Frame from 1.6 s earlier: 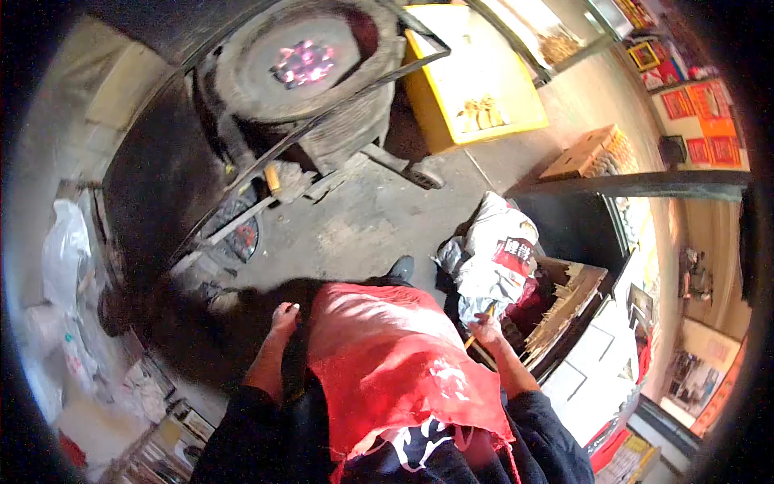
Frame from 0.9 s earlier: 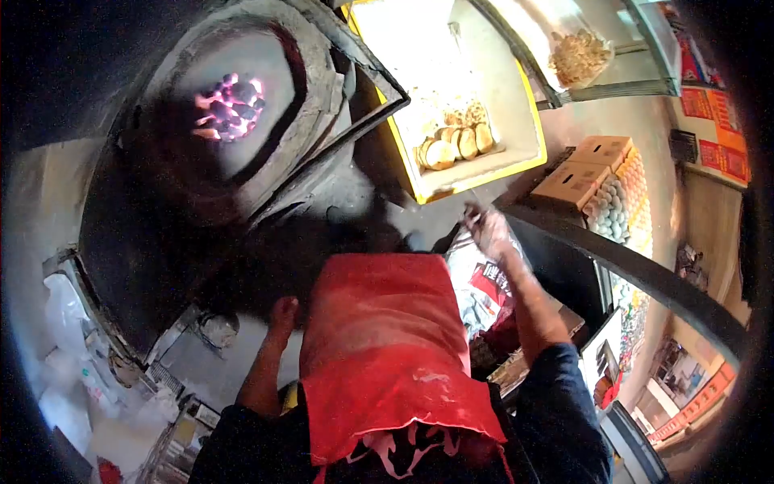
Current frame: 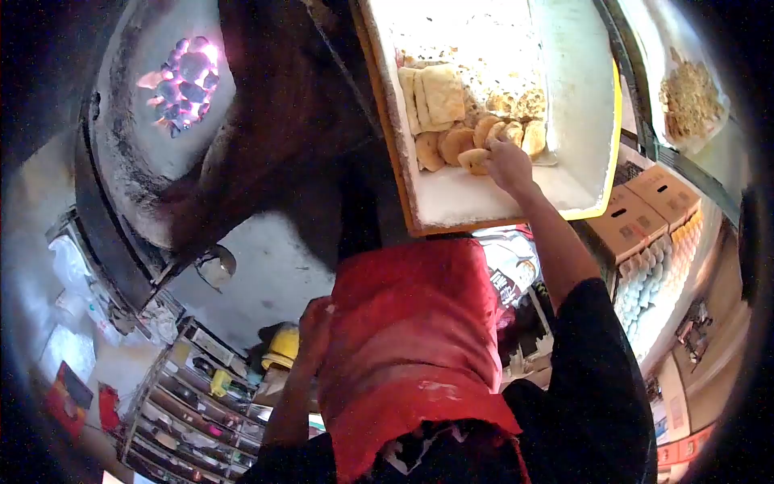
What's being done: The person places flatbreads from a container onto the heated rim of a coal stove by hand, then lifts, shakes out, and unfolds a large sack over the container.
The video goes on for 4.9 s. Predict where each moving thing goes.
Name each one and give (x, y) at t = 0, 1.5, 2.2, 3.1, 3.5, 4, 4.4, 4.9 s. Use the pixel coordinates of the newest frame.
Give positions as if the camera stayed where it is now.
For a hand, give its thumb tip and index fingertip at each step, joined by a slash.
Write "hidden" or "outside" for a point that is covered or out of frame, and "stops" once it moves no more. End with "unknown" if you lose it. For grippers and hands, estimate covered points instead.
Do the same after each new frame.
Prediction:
round flatbread: (476, 160) hidden hidden hidden (227, 132) stops
round flatbread: (533, 138) (533, 138) (533, 138) (541, 147) (528, 193) (162, 165) (195, 165) (198, 168)
left hand: (330, 306)/(331, 297) (219, 124)/(224, 113) (378, 310)/(384, 287) (472, 211)/(474, 202) (486, 195)/(486, 144) (143, 175)/(148, 152) (177, 164)/(189, 152) (188, 172)/(188, 170)
right hand: (489, 163)/(492, 151) (372, 259)/(381, 245) (546, 139)/(533, 119) (565, 161)/(563, 147) (562, 235)/(549, 225) (416, 245)/(432, 186) (411, 246)/(428, 204) (440, 257)/(456, 227)

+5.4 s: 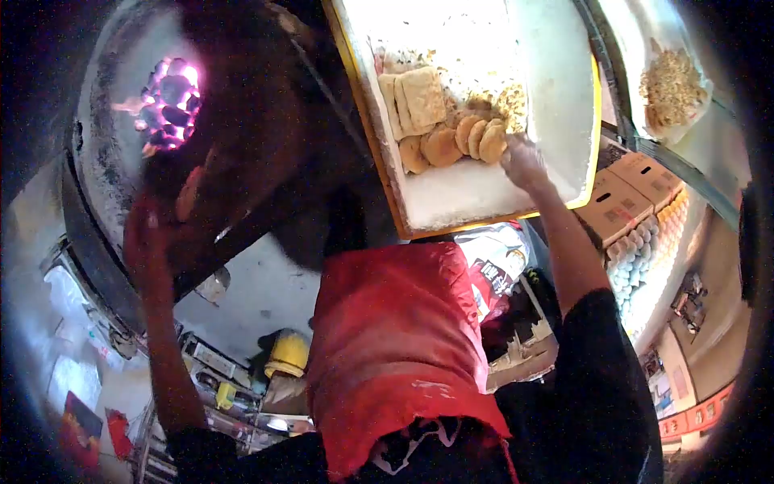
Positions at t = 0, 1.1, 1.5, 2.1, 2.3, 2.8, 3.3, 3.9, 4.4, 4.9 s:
round flatbread: (492, 142) (297, 212) (163, 189) (165, 202) stops
round flatbread: (478, 139) (478, 139) (478, 139) (478, 139) (478, 139) (495, 142) (500, 184) (113, 213) (137, 179) (135, 186)
left hand: (149, 212)/(148, 199) (188, 304)/(176, 246) (135, 206)/(132, 187) (151, 204)/(147, 197) (137, 234)/(134, 212) (357, 315)/(358, 299) (444, 228)/(447, 216) (100, 238)/(93, 218) (127, 172)/(121, 170) (120, 184)/(110, 175)
right hand: (505, 158)/(504, 135) (345, 316)/(317, 326) (343, 288)/(335, 263) (433, 242)/(437, 222) (499, 178)/(501, 163) (498, 133)/(494, 122) (528, 217)/(522, 208) (346, 276)/(329, 252) (382, 256)/(388, 232) (445, 204)/(451, 185)

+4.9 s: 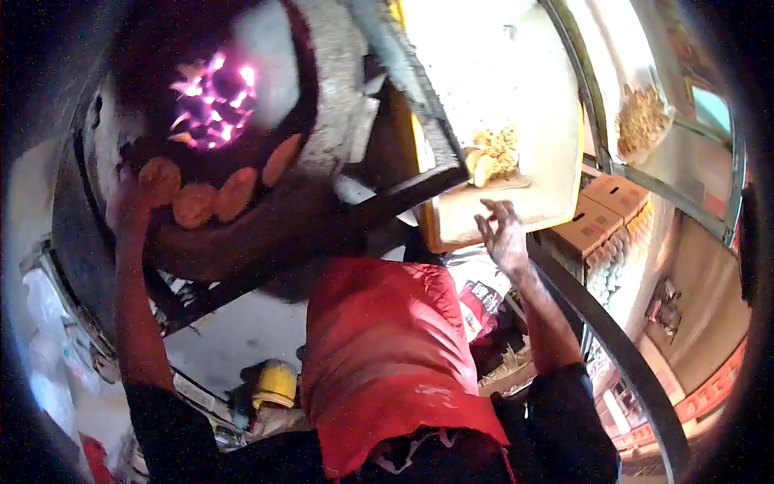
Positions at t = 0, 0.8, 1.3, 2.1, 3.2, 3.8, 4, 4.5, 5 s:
round flatbread: hidden (485, 182) (538, 193) (469, 148) (141, 141) stops
round flatbread: hidden (481, 175) (546, 221) (509, 211) (346, 186) (295, 108) stops
left hand: (149, 173)/(136, 162) (407, 305)/(405, 292) (534, 202)/(534, 184) (471, 208)/(452, 152) (142, 149)/(131, 137) (235, 347)/(223, 335) (254, 356)/(244, 344) (319, 366)/(317, 356) (336, 358)/(331, 349)
right hand: (481, 218)/(485, 202) (498, 182)/(491, 164) (569, 234)/(573, 219) (539, 242)/(550, 221) (366, 206)/(386, 161) (294, 91)/(302, 82) (265, 94)/(280, 74) (485, 191)/(487, 182) (460, 180)/(459, 155)

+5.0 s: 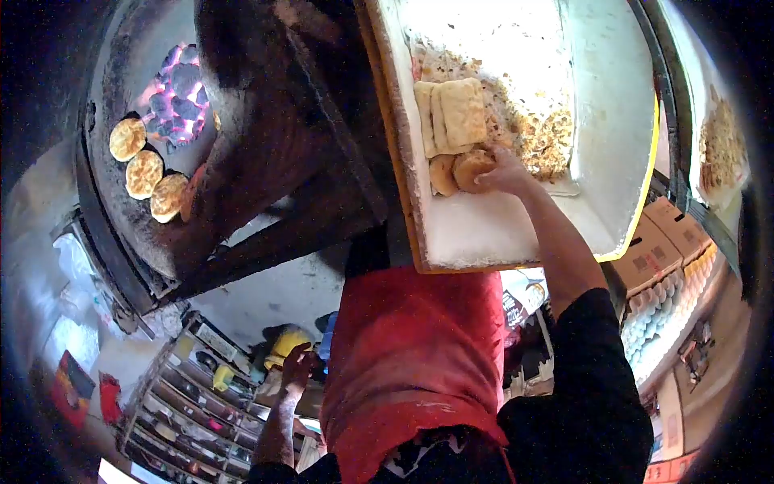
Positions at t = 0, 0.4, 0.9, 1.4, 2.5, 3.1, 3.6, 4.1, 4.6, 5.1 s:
round flatbread: (474, 169) (514, 180) (597, 312) (533, 349) (202, 35) (215, 29) stops
round flatbread: hidden (511, 195) (566, 344) (507, 381) (206, 333) (91, 272) outside (197, 0) stops
left hand: (310, 356)/(309, 345) (383, 318)/(384, 296) (562, 249)/(592, 231) (484, 326)/(532, 280) (189, 337)/(202, 296) (99, 304)/(109, 243) (258, 321)/(259, 301) (239, 317)/(246, 297) (306, 335)/(307, 325) (330, 346)/(327, 336)
right hand: (482, 177)/(487, 143) (512, 204)/(516, 176) (576, 416)/(661, 347) (557, 388)/(575, 356) (161, 42)/(180, 27) (87, 275)/(100, 269) outside unknown

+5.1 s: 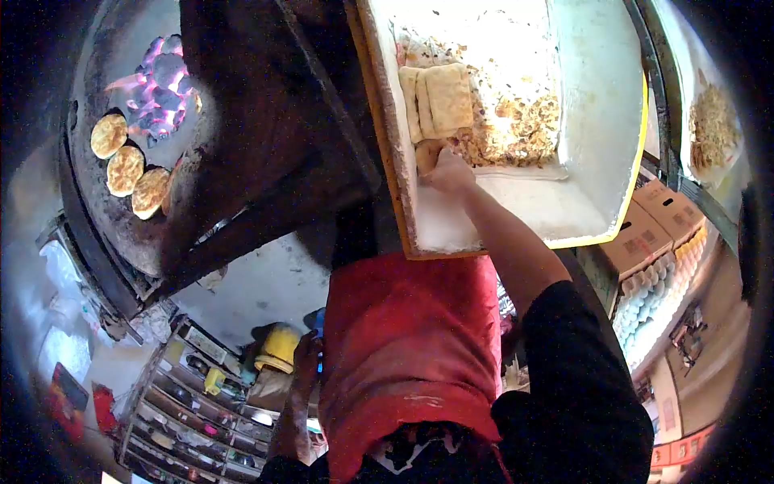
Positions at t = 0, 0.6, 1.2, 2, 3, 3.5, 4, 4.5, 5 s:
round flatbread: (431, 156) (450, 158) (487, 160) (114, 246) (110, 83) stops
stack of rectangular flatbreads: (437, 102) (437, 102) (437, 102) (437, 102) (437, 102) (437, 102) (435, 96) (466, 75) (583, 175)
left hand: (320, 341)/(316, 331) (317, 337)/(319, 327) (311, 332)/(310, 320) (65, 295)/(77, 251) (74, 128)/(74, 117) (109, 263)/(104, 244) (297, 349)/(295, 331) (298, 341)/(297, 326) (374, 375)/(385, 282)
right hand: (428, 179)/(447, 149) (471, 164)/(476, 142) (501, 160)/(506, 150) (98, 350)/(67, 355) (326, 326)/(305, 308) (402, 298)/(411, 273) (422, 134)/(420, 96) (474, 104)/(498, 104) (610, 264)/(599, 222)

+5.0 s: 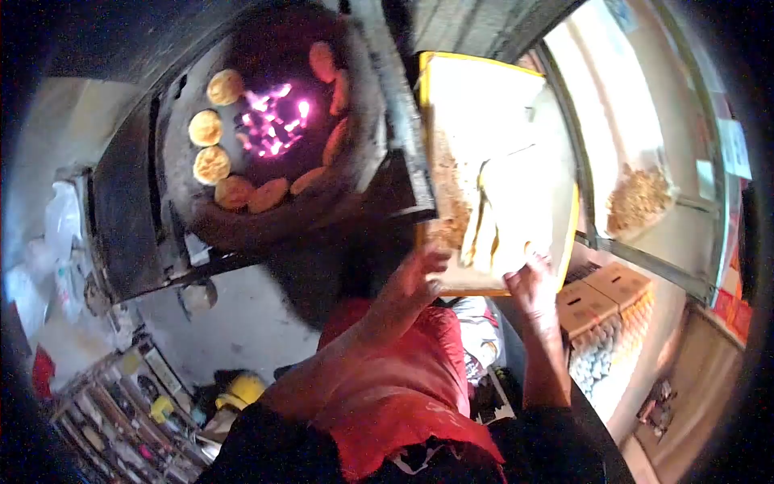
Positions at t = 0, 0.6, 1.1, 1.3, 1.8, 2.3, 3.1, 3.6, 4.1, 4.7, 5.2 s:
stack of rectangular flatbreads: (508, 212) (509, 242) (475, 239) (378, 256) (126, 276) (137, 259) stops
large white cloth sack: (611, 133) (611, 133) (611, 133) (611, 133) (611, 133) (611, 133) (624, 157) (624, 161) (616, 158) (579, 172) (573, 180)
left hand: (438, 279)/(442, 248) (492, 252)/(488, 216) (464, 277)/(455, 223) (328, 299)/(340, 253) (142, 278)/(150, 270) (238, 267)/(244, 248) (604, 212)/(598, 218) (584, 205)/(583, 210) (558, 197)/(559, 200) (481, 193)/(481, 201) (482, 290)/(480, 284)
right hand: (526, 249)/(521, 238) (529, 264)/(530, 244) (494, 276)/(495, 239) (430, 280)/(443, 222) (321, 315)/(319, 288) (475, 279)/(489, 255) (601, 239)/(595, 232) (613, 236)/(598, 228) (623, 230)/(603, 210) (530, 257)/(521, 257) (520, 285)/(521, 275)

